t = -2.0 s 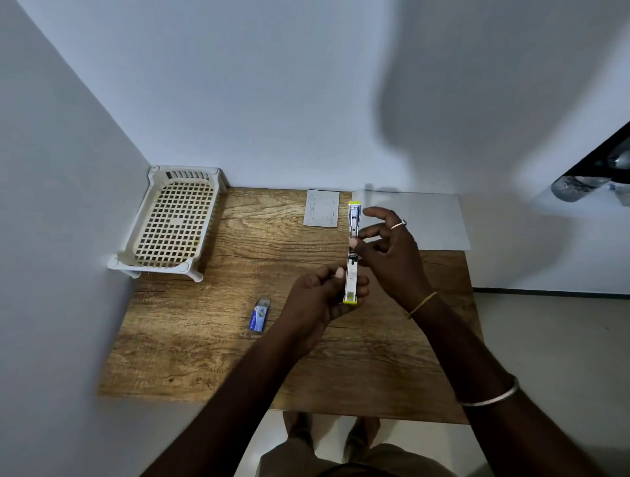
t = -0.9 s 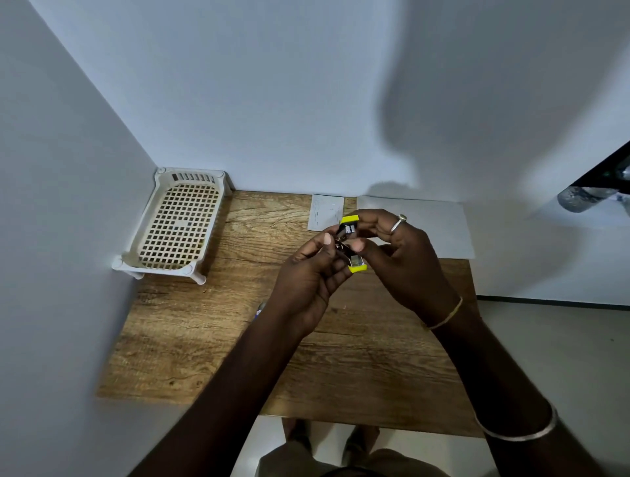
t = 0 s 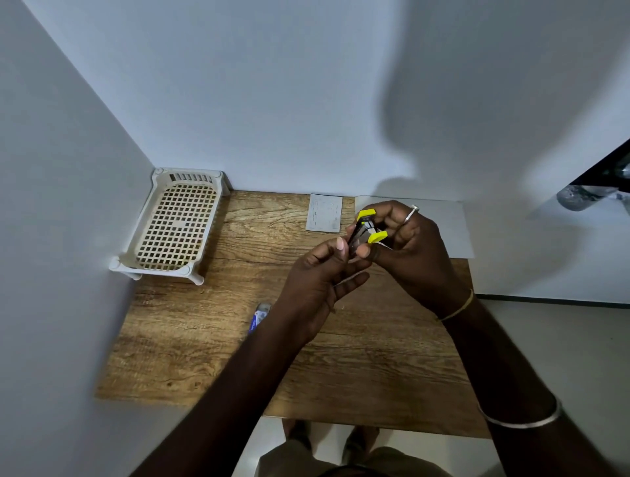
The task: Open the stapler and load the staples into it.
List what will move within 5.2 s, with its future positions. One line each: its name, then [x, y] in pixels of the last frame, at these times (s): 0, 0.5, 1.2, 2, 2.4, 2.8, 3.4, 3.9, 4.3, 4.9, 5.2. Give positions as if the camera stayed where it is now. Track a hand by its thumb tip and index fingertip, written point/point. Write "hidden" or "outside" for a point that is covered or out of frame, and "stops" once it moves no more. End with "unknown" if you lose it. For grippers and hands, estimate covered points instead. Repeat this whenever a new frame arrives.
small metal stapler with yellow tips: [366, 230] [366, 230] [353, 240] [369, 247] [374, 248] [371, 245] [357, 250] [353, 258] [345, 289] [342, 298] [337, 299]
left hand: [345, 244]/[359, 241] [346, 243]/[354, 239] [343, 243]/[355, 239] [357, 257]/[370, 256] [358, 256]/[376, 257] [357, 254]/[375, 258] [348, 258]/[357, 255] [344, 267]/[346, 253] [344, 295]/[344, 283] [344, 303]/[342, 289] [339, 303]/[337, 290]
right hand: [354, 247]/[358, 216] [361, 244]/[366, 216] [362, 244]/[375, 214] [370, 258]/[366, 238] [370, 257]/[376, 240] [368, 260]/[379, 234] [372, 244]/[374, 240] [371, 251]/[369, 245] [363, 280]/[360, 278] [359, 295]/[367, 301] [361, 294]/[359, 293]

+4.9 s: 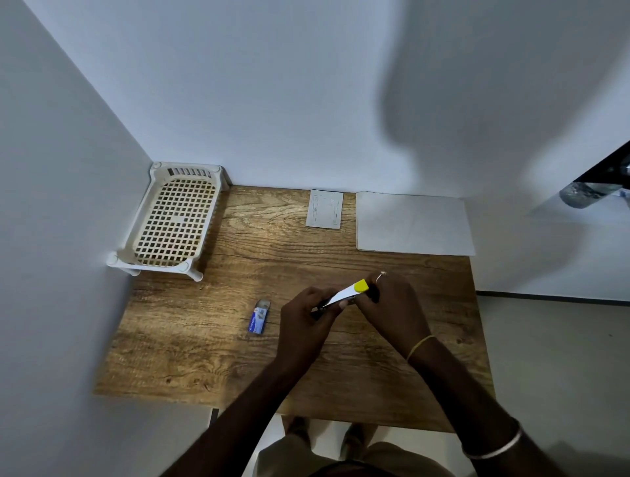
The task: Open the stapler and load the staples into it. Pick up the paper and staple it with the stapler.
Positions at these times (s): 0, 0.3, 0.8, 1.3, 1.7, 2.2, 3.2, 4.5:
small metal stapler with yellow tips: [343, 296] [337, 296] [342, 310] [338, 313] [340, 311] [352, 303] [354, 306] [364, 307]
left hand: [344, 301]/[343, 286] [340, 300]/[337, 287] [336, 305]/[337, 303] [335, 302]/[338, 304] [336, 301]/[342, 303] [343, 308]/[357, 308] [334, 316]/[337, 296] [311, 266]/[315, 248]
right hand: [360, 293]/[367, 299] [362, 291]/[359, 291] [363, 311]/[362, 320] [358, 314]/[359, 316] [361, 307]/[362, 311] [355, 315]/[356, 280] [351, 321]/[349, 298] [340, 256]/[341, 240]

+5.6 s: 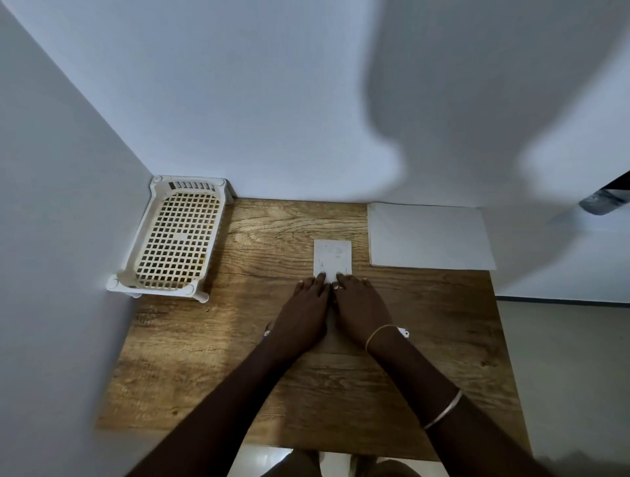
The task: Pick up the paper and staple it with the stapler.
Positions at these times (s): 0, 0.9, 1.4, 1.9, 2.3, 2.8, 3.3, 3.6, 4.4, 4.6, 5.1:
small metal stapler with yellow tips: [394, 331] [394, 331] [394, 331] [394, 331] [394, 331] [379, 327] [367, 293] [367, 292] [372, 288] stops
small folded white paper: [333, 261] [336, 278] [345, 254] [356, 214] [357, 224] [353, 227] [344, 220] [340, 216] [347, 220] [342, 219] [345, 223]
left hand: [323, 308]/[327, 276] [319, 295]/[315, 283] [330, 269]/[328, 257] [343, 238]/[339, 223] [345, 246]/[338, 231] [340, 251]/[333, 235] [333, 245]/[324, 231] [329, 243]/[320, 227] [335, 245]/[327, 229] [333, 246]/[324, 232] [339, 242]/[330, 231]
right hand: [335, 301]/[332, 277] [347, 291]/[354, 289] [361, 271]/[365, 265] [382, 232]/[384, 222] [380, 340]/[383, 301] [374, 335]/[373, 319] [366, 285]/[357, 271] [369, 278]/[358, 264] [373, 268]/[356, 263] [368, 266]/[354, 263] [366, 264]/[353, 266]

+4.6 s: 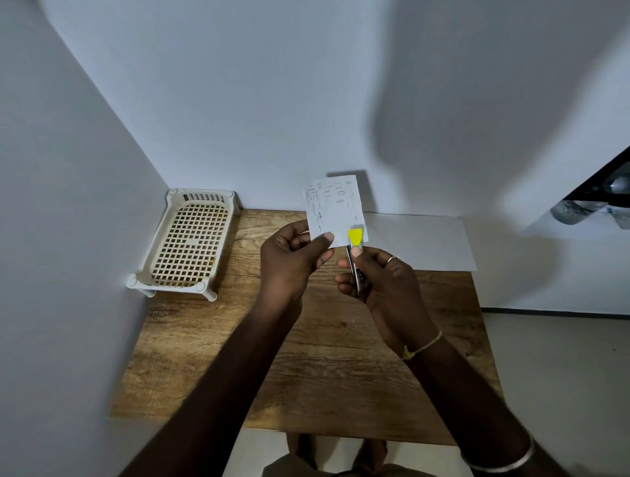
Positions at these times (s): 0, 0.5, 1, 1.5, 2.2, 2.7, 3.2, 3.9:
small metal stapler with yellow tips: [356, 261] [357, 262] [357, 262] [360, 265] [354, 276] [354, 271] stops
small folded white paper: [336, 211] [338, 215] [334, 216] [335, 225] [332, 234] stops
left hand: [328, 236]/[321, 226] [334, 232]/[326, 225] [353, 232]/[336, 222] [355, 238]/[357, 241] [353, 257]/[346, 253] [342, 242]/[349, 245] [337, 244]/[339, 242] [342, 254]/[341, 248]
right hand: [357, 250]/[346, 251] [356, 250]/[346, 254] [356, 251]/[346, 254] [356, 256]/[350, 258] [350, 271]/[342, 278] [353, 259]/[340, 264] [350, 259]/[339, 262] [346, 270]/[350, 265]

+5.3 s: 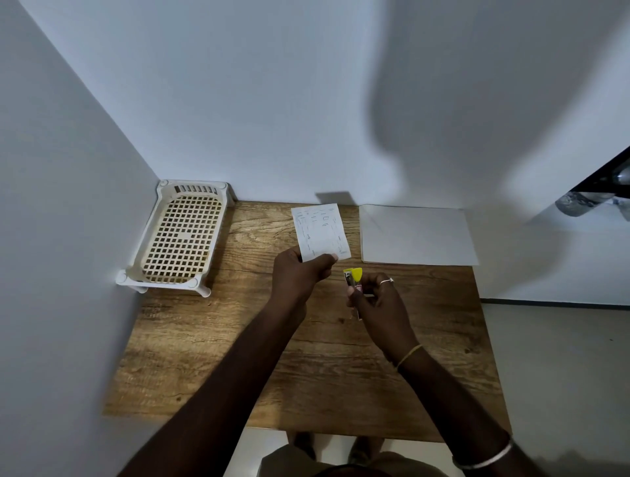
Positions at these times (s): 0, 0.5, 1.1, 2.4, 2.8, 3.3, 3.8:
small metal stapler with yellow tips: [353, 288] [359, 303] [359, 325] [362, 321] stops
small folded white paper: [321, 233] [326, 240] [333, 247] [330, 261] [328, 264] [329, 260] [329, 236]
left hand: [335, 258]/[329, 246] [340, 267]/[333, 255] [344, 272]/[335, 260] [316, 273]/[312, 271] [316, 276]/[309, 274] [325, 300]/[323, 278] [326, 274]/[323, 249]
right hand: [349, 287]/[353, 279] [353, 316]/[358, 289] [362, 329]/[351, 307] [344, 269]/[349, 268] [345, 276]/[345, 275] [331, 293]/[332, 280] [329, 266]/[332, 250]

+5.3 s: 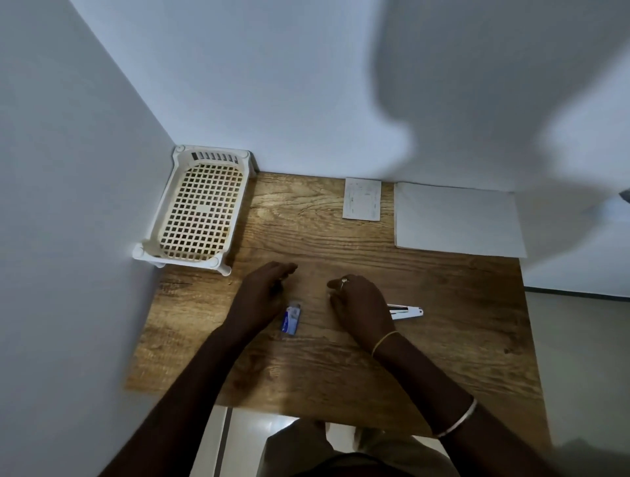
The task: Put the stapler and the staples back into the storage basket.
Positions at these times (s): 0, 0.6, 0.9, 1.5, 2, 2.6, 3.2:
left hand: [279, 292]/[295, 266] [289, 338]/[287, 300] [290, 340]/[290, 303] [289, 344]/[292, 308] stops
right hand: [332, 293]/[330, 281] [299, 314]/[301, 311] [295, 315]/[298, 308] [299, 309]/[299, 307] stops

